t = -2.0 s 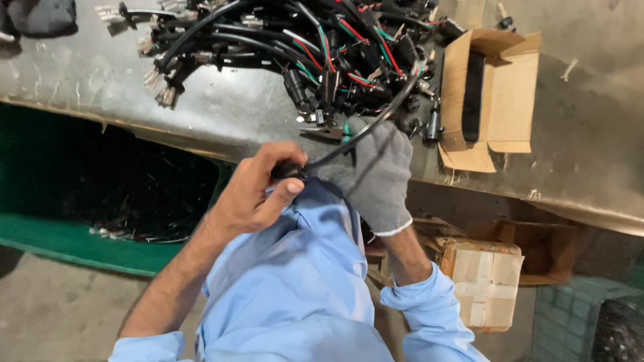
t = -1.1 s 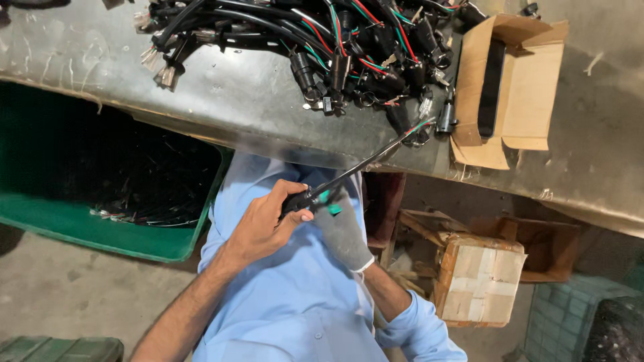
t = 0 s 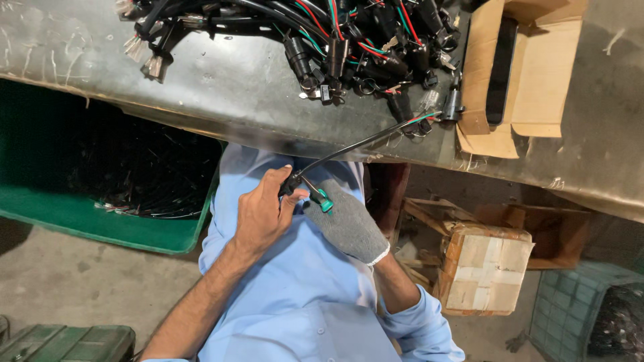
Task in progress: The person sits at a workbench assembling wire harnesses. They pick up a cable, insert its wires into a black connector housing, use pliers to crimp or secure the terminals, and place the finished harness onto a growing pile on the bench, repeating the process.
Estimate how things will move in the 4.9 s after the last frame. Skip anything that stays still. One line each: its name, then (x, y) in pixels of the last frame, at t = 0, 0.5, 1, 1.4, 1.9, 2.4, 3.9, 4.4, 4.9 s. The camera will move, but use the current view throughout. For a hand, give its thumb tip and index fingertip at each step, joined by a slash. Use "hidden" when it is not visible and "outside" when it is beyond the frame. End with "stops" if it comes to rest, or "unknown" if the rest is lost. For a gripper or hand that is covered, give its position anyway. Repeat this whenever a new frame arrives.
green-handled pliers: (320, 197) (318, 195) (316, 196) (312, 185) (329, 191) (321, 187) (361, 122) stops
black wire harness: hidden hidden hidden hidden hidden hidden (345, 141) (319, 176) (288, 150)
left hand: (302, 192)/(287, 169) (301, 190)/(285, 168) (299, 184)/(292, 166) (294, 179)/(286, 158) (300, 189)/(300, 179) (307, 191)/(293, 164) (346, 162)/(366, 139) (273, 147)/(250, 147) (232, 148)/(211, 117)
right hand: (309, 208)/(315, 187) (309, 206)/(319, 190) (302, 203)/(315, 194) (302, 197)/(313, 186) (312, 195)/(317, 179) (308, 196)/(311, 177) (369, 155)/(367, 145) (329, 183)/(329, 170) (319, 189)/(317, 172)

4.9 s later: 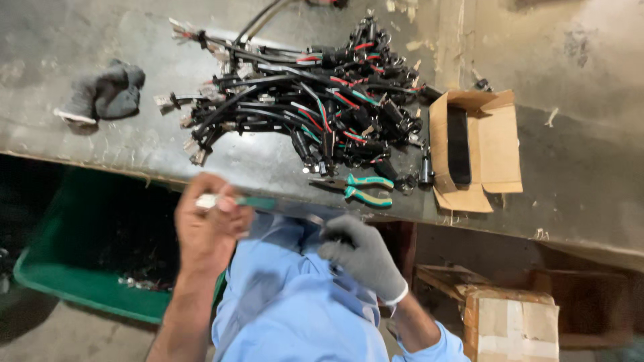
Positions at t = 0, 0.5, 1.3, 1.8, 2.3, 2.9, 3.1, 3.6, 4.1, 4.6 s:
green-handled pliers: (354, 188) (354, 188) (354, 188) (354, 188) (351, 187) (360, 242) (353, 244) (330, 252) (330, 257) (326, 258)
black wire harness: (297, 214) (371, 227) (379, 234) (370, 226) (351, 203) (367, 221) (362, 220) (359, 223) (350, 210) (349, 213)
left hand: (250, 212)/(236, 190) (302, 245)/(306, 242) (317, 259)/(319, 244) (317, 262)/(323, 247) (292, 231)/(287, 214) (312, 264)/(310, 243) (314, 266)/(306, 244) (311, 265)/(309, 251) (309, 256)/(298, 237) (309, 250)/(302, 230)
right hand: (325, 249)/(323, 234) (333, 245)/(329, 235) (318, 256)/(324, 244) (325, 255)/(329, 250) (334, 227)/(352, 197) (336, 234)/(333, 233) (330, 243)/(328, 240) (328, 260)/(325, 241) (322, 268)/(329, 255) (314, 267)/(327, 257)

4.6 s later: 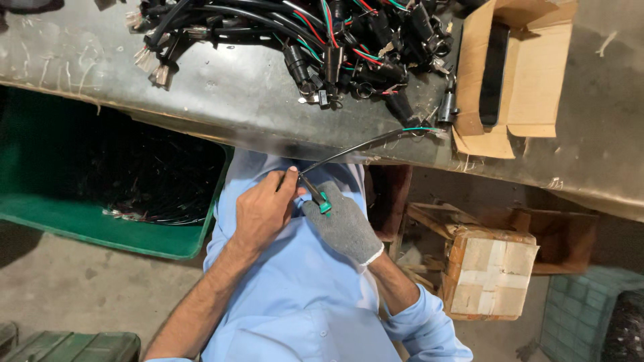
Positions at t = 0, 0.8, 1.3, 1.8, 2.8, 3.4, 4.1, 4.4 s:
green-handled pliers: (320, 199) (320, 190) (319, 188) (334, 159) (361, 119) (350, 119) stops
black wire harness: (347, 152) (363, 154) (348, 144) (62, 208) hidden hidden hidden hidden
black wire harness: hidden hidden hidden hidden outside (320, 194) (307, 152) (373, 155)
left hand: (302, 191)/(294, 169) (294, 190)/(296, 180) (311, 183)/(295, 159) (180, 185)/(158, 178) (306, 37)/(323, 30) (272, 182)/(252, 172) (211, 158)/(208, 123) (317, 200)/(317, 180)
right hand: (307, 207)/(321, 197) (309, 199)/(310, 184) (307, 198)/(315, 184) (320, 167)/(329, 140) (350, 127)/(400, 92) (321, 202)/(316, 190) (329, 188)/(325, 182) (335, 183)/(331, 177)

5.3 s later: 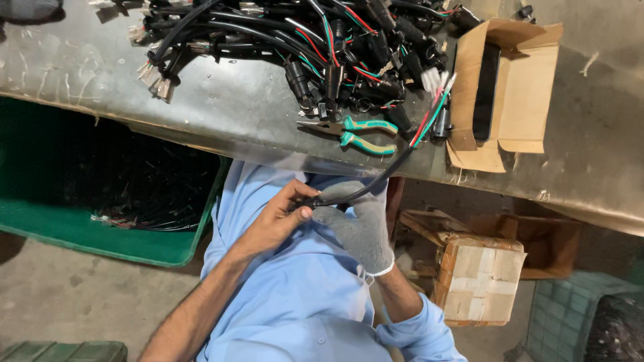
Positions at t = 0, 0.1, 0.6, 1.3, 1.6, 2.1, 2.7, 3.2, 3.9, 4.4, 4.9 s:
green-handled pliers: (349, 133) (349, 133) (349, 133) (353, 205) (320, 202) (320, 201) (324, 205) (318, 211) (312, 201) (321, 203) (334, 171)
black wire harness: (376, 182) (377, 179) (367, 168) (344, 152) (352, 167) (351, 169) (347, 160) (346, 155) (346, 153) (347, 159) (90, 159)
left hand: (316, 210)/(319, 196) (319, 212)/(321, 198) (321, 209)/(322, 195) (304, 210)/(291, 181) (305, 217)/(296, 196) (306, 219)/(299, 198) (305, 212)/(294, 190) (306, 204)/(294, 182) (299, 193)/(288, 173) (304, 197)/(300, 185) (207, 171)/(142, 162)
right hand: (319, 212)/(324, 199) (324, 208)/(329, 197) (326, 203)/(329, 196) (330, 195)/(341, 183) (313, 210)/(314, 186) (312, 211)/(313, 189) (312, 216)/(322, 203) (305, 219)/(321, 211) (299, 212)/(312, 200) (307, 209)/(315, 192) (327, 178)/(334, 152)

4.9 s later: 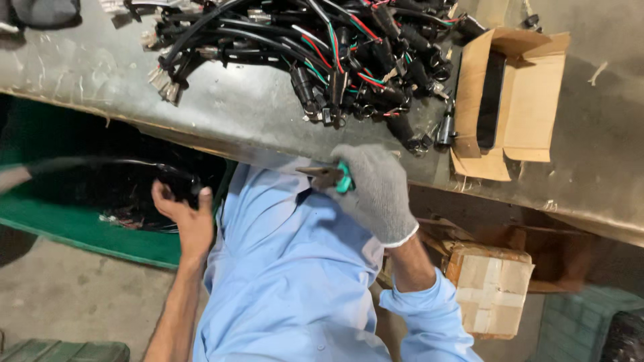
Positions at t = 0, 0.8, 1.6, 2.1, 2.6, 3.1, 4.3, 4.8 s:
green-handled pliers: (338, 176) (346, 145) stops
black wire harness: hidden hidden (334, 211) (311, 199) (369, 173) (379, 189) (362, 161) (356, 159)
right hand: (331, 183)/(338, 157) (339, 147)/(364, 113) (334, 216)/(331, 207) (323, 215)/(322, 196) (336, 196)/(330, 190) (335, 204)/(329, 193) (322, 200)/(324, 193) (319, 197)/(323, 192)

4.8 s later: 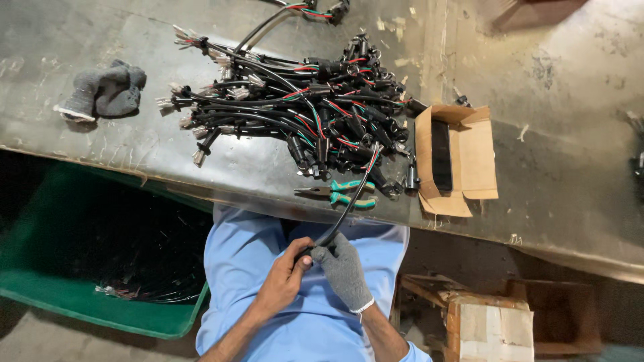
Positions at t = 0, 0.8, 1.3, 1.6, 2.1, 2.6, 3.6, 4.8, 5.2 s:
green-handled pliers: (337, 193) (358, 232) (316, 247) (319, 250) (322, 249) (323, 255) (315, 257) stops
black wire harness: (346, 212) (331, 200) (341, 216) (340, 219) (346, 227) (340, 220) (334, 209) (346, 219) (344, 212)
left hand: (311, 256)/(313, 243) (299, 247)/(287, 223) (300, 263)/(295, 245) (301, 263)/(297, 250) (300, 267)/(296, 246) (295, 256)/(301, 255) (299, 253)/(287, 233) (297, 255)/(299, 246) (306, 255)/(296, 234)
right hand: (314, 250)/(318, 245) (335, 226)/(341, 221) (310, 256)/(309, 234) (317, 260)/(312, 241) (322, 259)/(317, 241) (322, 264)/(318, 249) (307, 275)/(313, 263) (312, 264)/(311, 246) (313, 278)/(310, 266)

